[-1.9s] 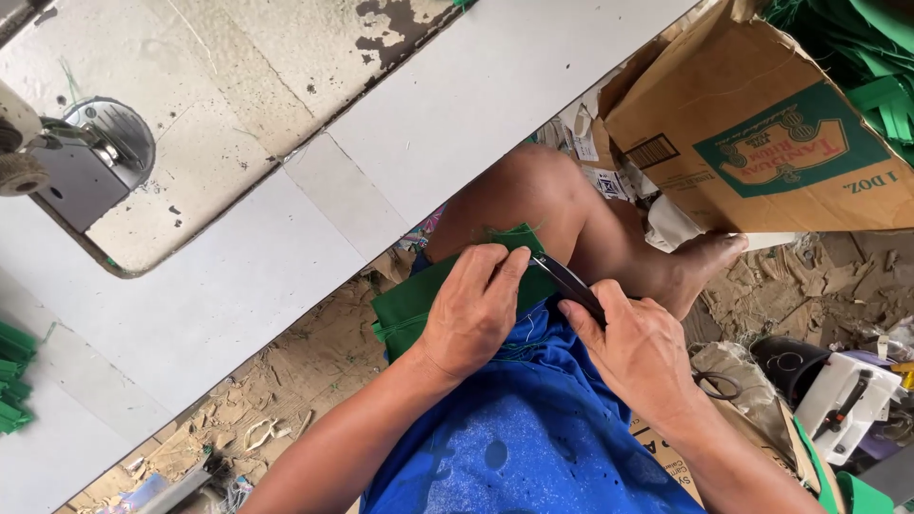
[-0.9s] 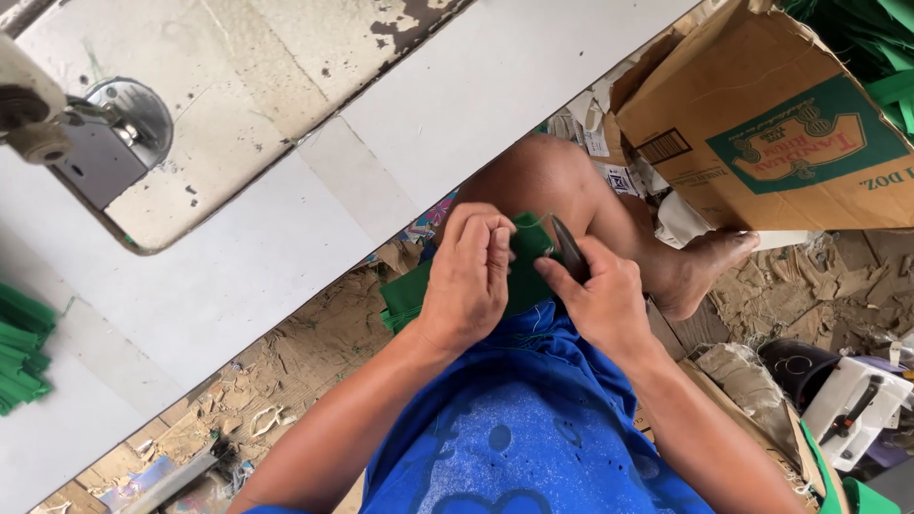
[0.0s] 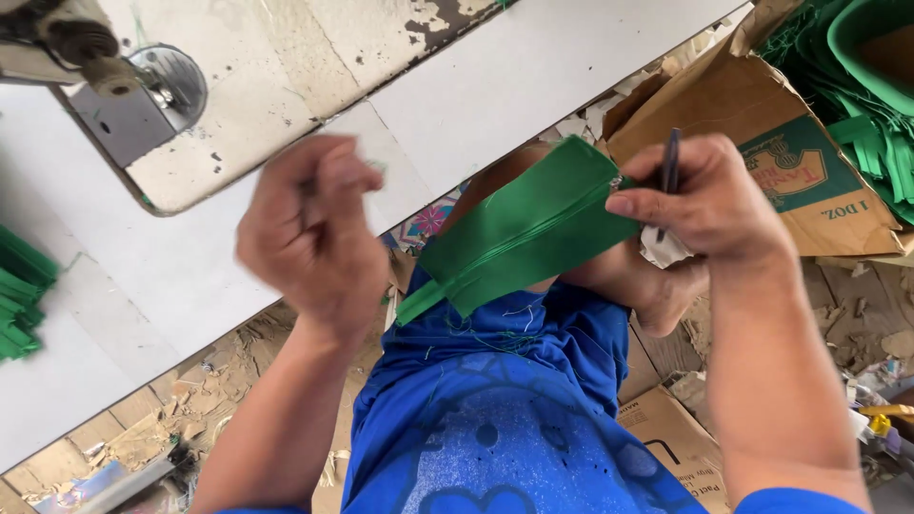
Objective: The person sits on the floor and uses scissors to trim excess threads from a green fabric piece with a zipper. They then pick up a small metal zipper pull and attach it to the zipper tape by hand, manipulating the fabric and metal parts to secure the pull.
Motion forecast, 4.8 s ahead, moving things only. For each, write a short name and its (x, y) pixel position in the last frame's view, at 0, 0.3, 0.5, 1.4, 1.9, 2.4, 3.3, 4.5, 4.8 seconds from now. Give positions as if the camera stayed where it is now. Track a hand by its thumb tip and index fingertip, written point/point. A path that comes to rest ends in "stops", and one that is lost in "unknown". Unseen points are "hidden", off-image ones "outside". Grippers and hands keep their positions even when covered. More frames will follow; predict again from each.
large black scissors: (670, 174) (691, 168) (689, 168) (637, 193) (671, 166) (583, 168) (698, 198) (612, 282) (597, 305)
green fabric piece with zipper: (521, 228) (554, 243) (564, 248) (558, 237) (530, 179) (473, 157) (439, 146) (446, 157) (439, 157)
left hand: (345, 156)/(347, 144) (582, 191)/(577, 131) (583, 185)/(588, 184) (572, 144)/(569, 157) (441, 88)/(446, 106) (480, 280)/(450, 310) (459, 213)/(482, 217) (497, 238)/(489, 226) (494, 244)/(490, 231)
right hand: (631, 213)/(626, 186) (645, 214)/(637, 195) (643, 205)/(645, 195) (614, 195)/(659, 212) (625, 167)/(638, 143) (534, 184)/(550, 180) (649, 190)/(651, 195) (555, 279)/(561, 275) (575, 312)/(609, 329)

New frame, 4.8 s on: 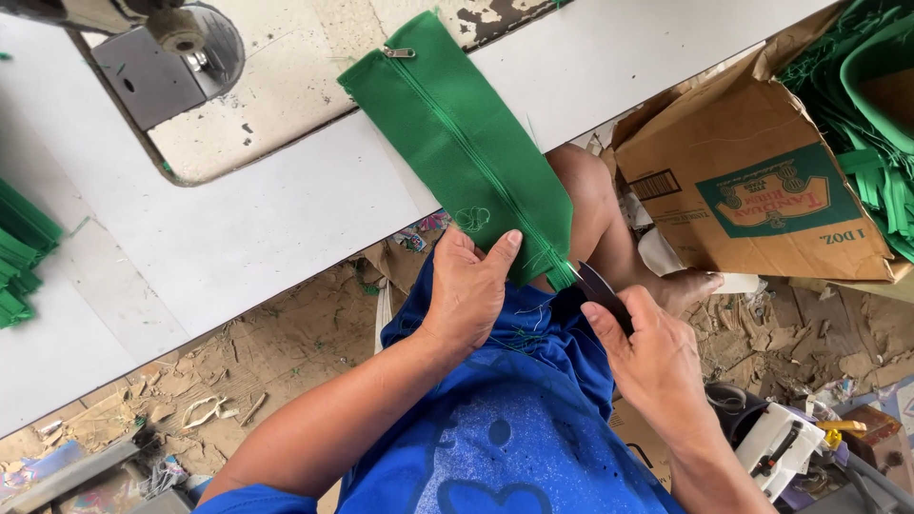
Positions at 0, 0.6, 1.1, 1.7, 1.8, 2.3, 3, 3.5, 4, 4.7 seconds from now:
large black scissors: (611, 301) (592, 287) (641, 262) (610, 292) (604, 290) (593, 285) (669, 284) (728, 378) (586, 389) (646, 280)
green fabric piece with zipper: (460, 146) (460, 148) (471, 149) (485, 145) (483, 145) (487, 147) (514, 208) (545, 253) (579, 308) (567, 267)
left hand: (514, 238)/(509, 224) (518, 239)/(511, 222) (524, 236)/(515, 222) (528, 276)/(522, 237) (535, 271)/(521, 227) (541, 273)/(523, 229) (377, 263)/(406, 292) (408, 289)/(494, 288) (535, 240)/(515, 202) (558, 244)/(563, 223)
right hand: (590, 309)/(622, 326) (571, 292)/(607, 306) (573, 275)/(615, 246) (576, 291)/(614, 294) (583, 294)/(606, 300) (573, 294)/(607, 302) (613, 293)/(625, 297) (645, 363)/(652, 348) (551, 394)/(550, 386) (656, 264)/(624, 285)

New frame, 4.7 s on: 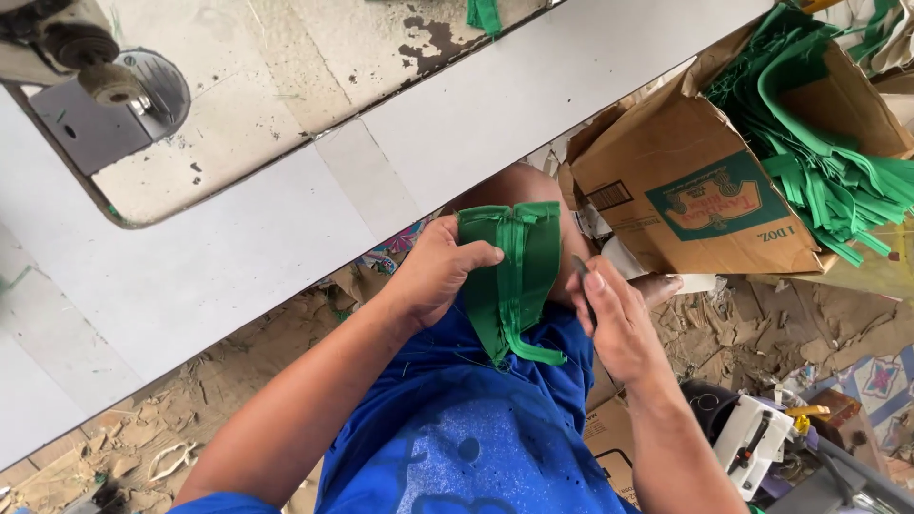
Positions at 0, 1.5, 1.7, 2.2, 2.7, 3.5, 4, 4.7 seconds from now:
large black scissors: (586, 286) (625, 291) (619, 289) (639, 266) (643, 246) (549, 215) (594, 273) (527, 283)
green fabric piece with zipper: (511, 278) (551, 319) (547, 316) (565, 291) (392, 137) (359, 138) (363, 159) (363, 160)
left hand: (500, 257)/(503, 237) (557, 284)/(557, 292) (554, 282)/(554, 290) (570, 271)/(572, 277) (292, 133)/(288, 102) (279, 134)/(242, 112) (394, 298)/(375, 277) (480, 272)/(485, 271)
right hand: (591, 270)/(567, 292) (589, 306)/(636, 302) (592, 305)/(634, 301) (576, 303)/(602, 263) (601, 236)/(599, 241) (506, 219)/(503, 221) (540, 269)/(536, 268) (502, 288)/(549, 289)

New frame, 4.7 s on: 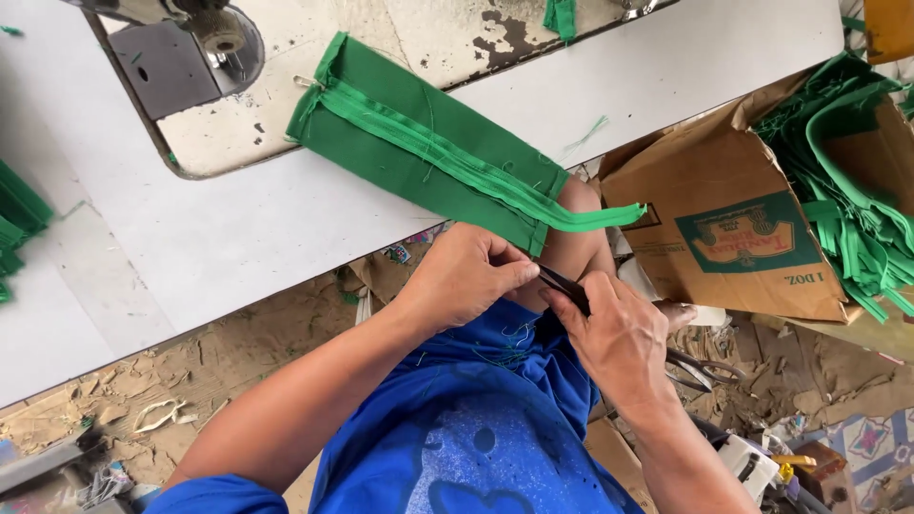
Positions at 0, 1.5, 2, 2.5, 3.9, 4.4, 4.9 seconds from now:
large black scissors: (571, 291) (658, 329) hidden hidden (440, 110) (458, 68) (458, 68)
green fabric piece with zipper: (428, 146) (436, 359) (193, 195) outside hidden hidden hidden
left hand: (528, 274)/(531, 273) (255, 384)/(274, 379) unknown
right hand: (547, 293)/(592, 300) (614, 346)/(602, 322) unknown

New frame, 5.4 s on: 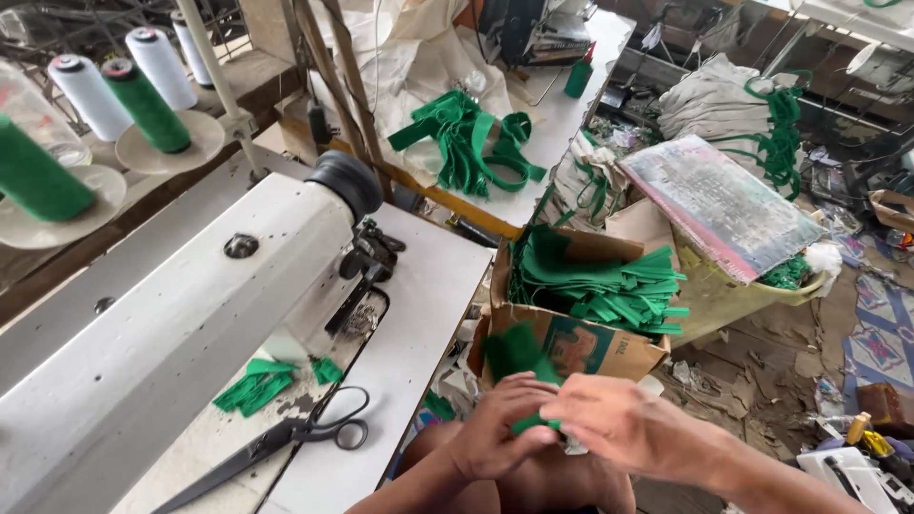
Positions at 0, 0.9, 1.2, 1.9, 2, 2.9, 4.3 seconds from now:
green fabric piece with zipper: (521, 364) (659, 444) (645, 440) (563, 425) (559, 409) (533, 395) (470, 427)
left hand: (552, 440)/(565, 418) (550, 437)/(557, 408) (546, 428)/(547, 417) (558, 435)/(566, 401) (551, 420)/(558, 403) (530, 380)/(537, 388) (538, 386)/(536, 385)
right hand: (569, 431)/(543, 414) (876, 479)/(886, 478) (845, 462)/(846, 470) (574, 429)/(559, 402) (568, 421)/(560, 388) (547, 372)/(541, 381) (451, 340)/(442, 335)

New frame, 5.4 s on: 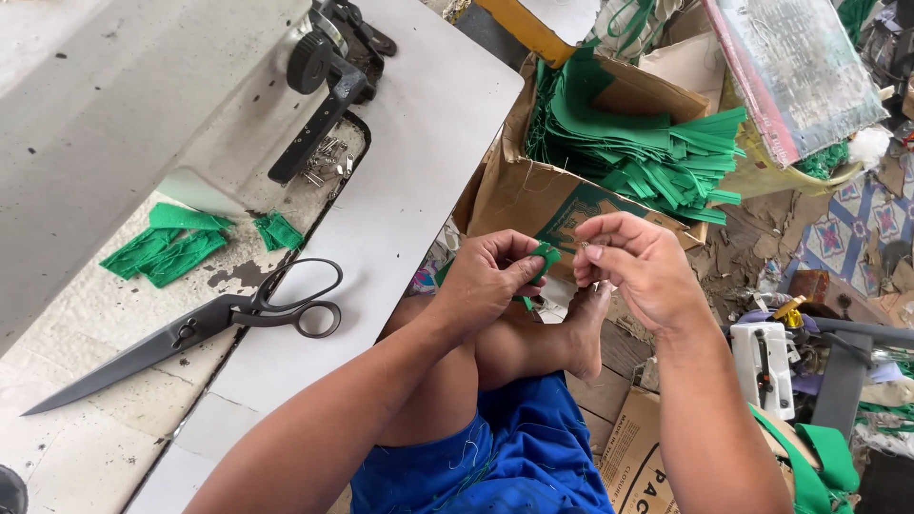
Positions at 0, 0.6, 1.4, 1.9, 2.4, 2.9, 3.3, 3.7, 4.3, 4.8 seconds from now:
small metal zipper pull: (583, 248) (563, 264) (557, 261) (561, 265) (552, 256) (550, 247) (548, 249) (550, 251) (550, 260) (549, 264)
left hand: (543, 257)/(544, 255) (548, 270)/(553, 265) (544, 271)/(554, 268) (546, 272)/(554, 272) (549, 265)/(550, 266) (535, 246)/(545, 249) (541, 253)/(546, 259) (539, 252)/(546, 260) (549, 266)/(547, 269) (544, 273)/(545, 272)
right hand: (590, 249)/(586, 234) (576, 269)/(571, 261) (567, 266)/(564, 260) (566, 266)/(564, 260) (557, 264)/(558, 254) (551, 259)/(552, 248) (553, 260)/(553, 251) (552, 262)/(553, 253) (560, 262)/(559, 255) (560, 269)/(557, 264)

